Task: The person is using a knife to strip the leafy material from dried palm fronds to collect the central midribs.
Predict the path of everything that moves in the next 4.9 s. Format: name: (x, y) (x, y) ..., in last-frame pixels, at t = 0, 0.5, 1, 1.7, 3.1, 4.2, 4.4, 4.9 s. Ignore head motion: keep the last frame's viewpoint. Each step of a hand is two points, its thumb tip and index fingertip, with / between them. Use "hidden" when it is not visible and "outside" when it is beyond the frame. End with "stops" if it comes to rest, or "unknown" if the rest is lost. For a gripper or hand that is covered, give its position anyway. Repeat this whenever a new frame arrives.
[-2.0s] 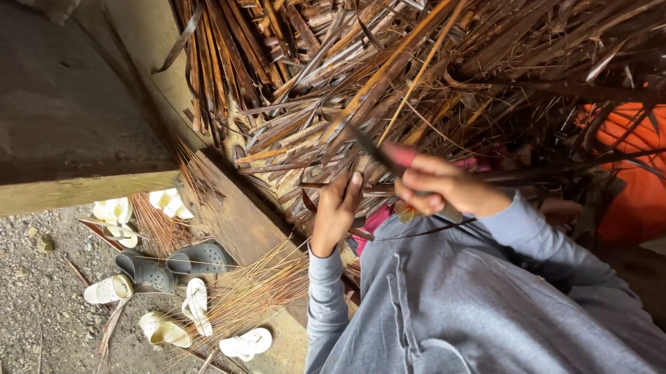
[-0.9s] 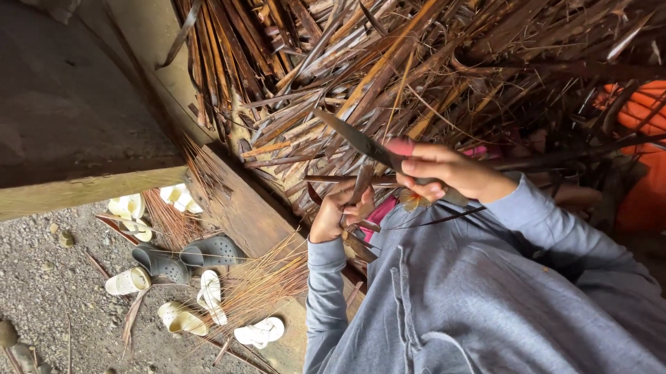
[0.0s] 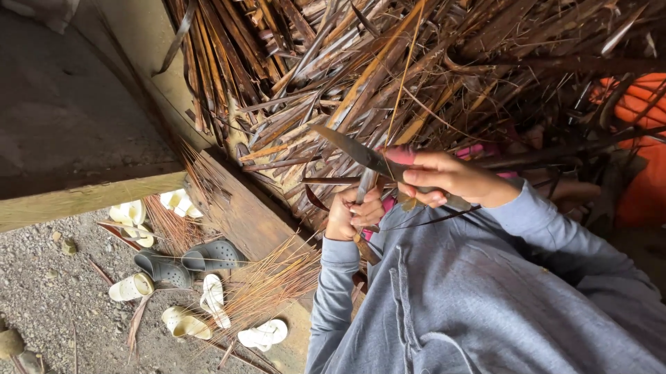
knife: (387, 167) (458, 74) (379, 162) (391, 143) (392, 170) (483, 70) (455, 80) (453, 85)
dried palm leaflet with thin midrib: (399, 99) (415, 109) (391, 105) (412, 110) (398, 115) (411, 104) (423, 98) (422, 96)
left hand: (366, 188)/(367, 199) (357, 204)/(358, 211) (360, 199)/(361, 206) (374, 195)/(378, 209) (367, 212)/(364, 215) (334, 169)/(356, 178) (365, 156)/(372, 145) (354, 156)/(360, 145)
right hand: (407, 181)/(378, 163) (464, 87)/(446, 45) (403, 173)/(377, 153) (407, 159)/(384, 140) (415, 180)/(385, 146) (485, 77)/(468, 29) (468, 97)/(451, 50) (458, 107)/(437, 67)

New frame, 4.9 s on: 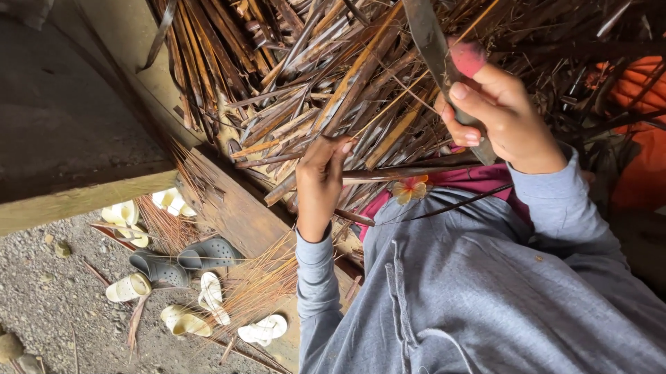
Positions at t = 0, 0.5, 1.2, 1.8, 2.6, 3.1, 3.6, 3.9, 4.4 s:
knife: (445, 73) (401, 109) (382, 144) (434, 91) (485, 65) (400, 118) (478, 73) (497, 67) (497, 67)
dried palm leaflet with thin midrib: (414, 85) (420, 81) (413, 90) (401, 96) (408, 86) (413, 86) (404, 91) (404, 89) (387, 102)
left hand: (346, 149)/(352, 138) (358, 147)/(361, 147) (359, 150)/(363, 153) (334, 164)/(336, 156) (302, 177)/(299, 168) (317, 171)/(322, 168) (292, 182)/(289, 175) (280, 187)/(278, 180) (229, 202)/(230, 197)
right hand: (451, 96)/(429, 55) (425, 131)/(406, 92) (400, 161)/(376, 130) (448, 114)/(431, 64) (485, 78)/(478, 21) (415, 137)/(396, 103) (484, 87)/(473, 32) (503, 74)/(494, 21) unknown

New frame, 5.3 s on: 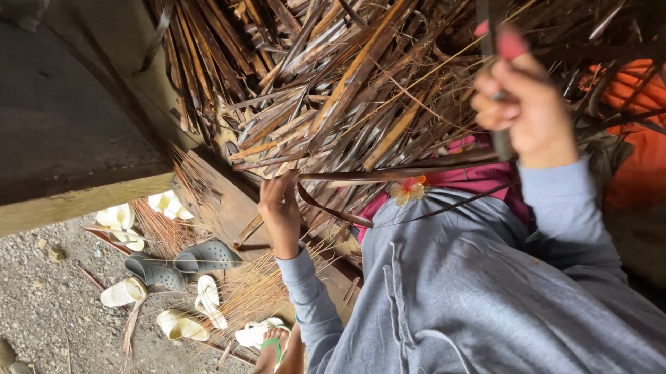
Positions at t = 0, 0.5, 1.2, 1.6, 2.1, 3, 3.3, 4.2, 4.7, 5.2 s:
knife: (493, 68) (379, 142) (393, 135) (394, 129) (436, 95) (465, 87) (555, 66) (394, 117) (412, 104) (389, 131)
dried palm leaflet with thin midrib: (401, 91) (399, 94) (394, 107) (392, 110) (398, 110) (391, 110) (404, 77) (408, 78) (410, 81) (419, 90)
left hand: (293, 180)/(299, 175) (321, 171)/(326, 164) (317, 169)/(323, 159) (318, 172)/(324, 164) (318, 176)/(324, 169) (296, 187)/(292, 187) (238, 190)/(233, 188) (301, 176)/(317, 160) (368, 149)/(360, 137) (382, 153)/(392, 156)
right hand: (497, 64)/(492, 31) (392, 151)/(375, 123) (408, 150)/(391, 119) (407, 147)/(393, 114) (441, 112)/(427, 73) (472, 103)/(454, 50) (566, 44)/(572, 46) (408, 138)/(392, 107) (425, 131)/(410, 95) (410, 150)/(386, 132)

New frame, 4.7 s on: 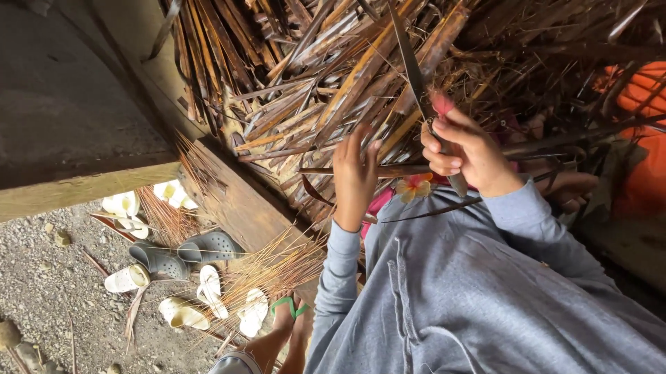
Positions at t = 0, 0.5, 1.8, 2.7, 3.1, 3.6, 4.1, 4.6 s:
knife: (423, 99) (398, 126) (382, 145) (395, 135) (406, 113) (472, 95) (530, 79) (497, 38)
dried palm leaflet with thin midrib: (421, 75) (430, 84) (401, 81) (405, 75) (418, 77) (263, 206) (269, 259) hidden
left hand: (376, 144)/(368, 132) (390, 148)/(400, 151) (377, 148)/(386, 157) (375, 155)/(388, 160) (377, 155)/(384, 157) (271, 205)/(277, 203) (258, 258)/(264, 252) (275, 46)/(267, 43)
right hand: (435, 127)/(421, 89) (419, 146)/(395, 127) (404, 156)/(386, 118) (418, 147)/(397, 105) (423, 126)/(400, 101) unknown

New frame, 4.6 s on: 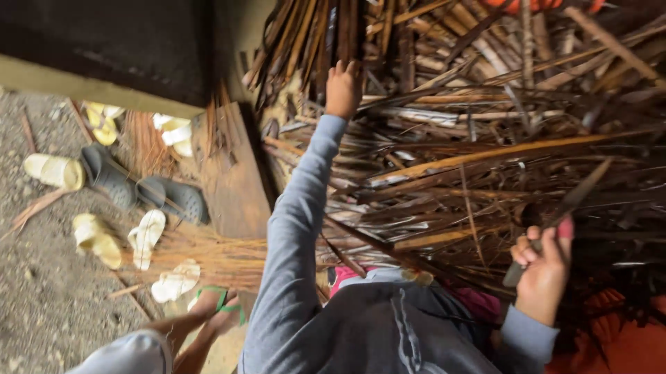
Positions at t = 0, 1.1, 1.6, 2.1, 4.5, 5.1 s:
knife: (557, 218) (411, 243) (433, 272) (433, 263) hidden (431, 244)
dried palm leaflet, broad orange-brown: (346, 31) (489, 211) (571, 278) (494, 223) (232, 59) (465, 193)
left hand: (364, 72)/(359, 64) (417, 258)/(428, 255) (424, 277)/(411, 287) (432, 284)/(429, 261) (237, 196)/(243, 182) (400, 239)/(403, 236)
right hand: (549, 231)/(559, 216) (428, 274)/(424, 228) (452, 299)/(435, 276) (445, 284)/(430, 253) unknown

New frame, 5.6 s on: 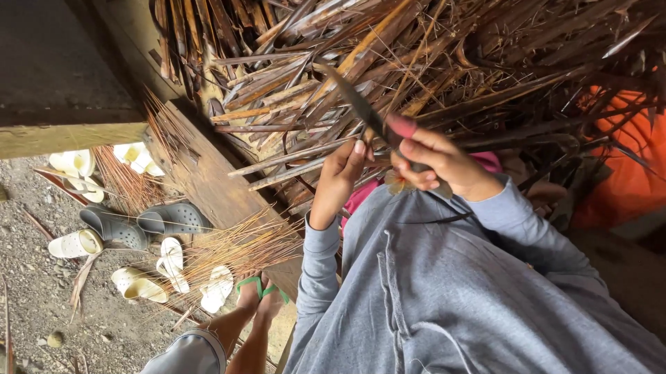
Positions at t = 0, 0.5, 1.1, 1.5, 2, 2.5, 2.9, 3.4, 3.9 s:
knife: (382, 129) (427, 107) (439, 89) (573, 60) (374, 154) (428, 89) (495, 64) (396, 113) (420, 101)
dried palm leaflet, broad orange-brown: (406, 78) (420, 91) (424, 87) (443, 82) (431, 103) (428, 87) (417, 97) (443, 86) (438, 94)
left hand: (362, 145)/(374, 163) (368, 162)/(358, 154) (351, 167)/(357, 151) (309, 176)/(317, 160) (326, 176)/(331, 187) (297, 183)/(305, 195) (278, 187)/(279, 203) (358, 139)/(361, 141) (319, 159)/(326, 157)
right hand: (407, 143)/(386, 118) (442, 127)/(425, 84) (456, 111)/(436, 65) (584, 38)/(589, 5) (392, 165)/(369, 138) (451, 111)/(429, 77) (500, 69)/(492, 32) (415, 141)/(404, 108) (436, 126)/(427, 93)

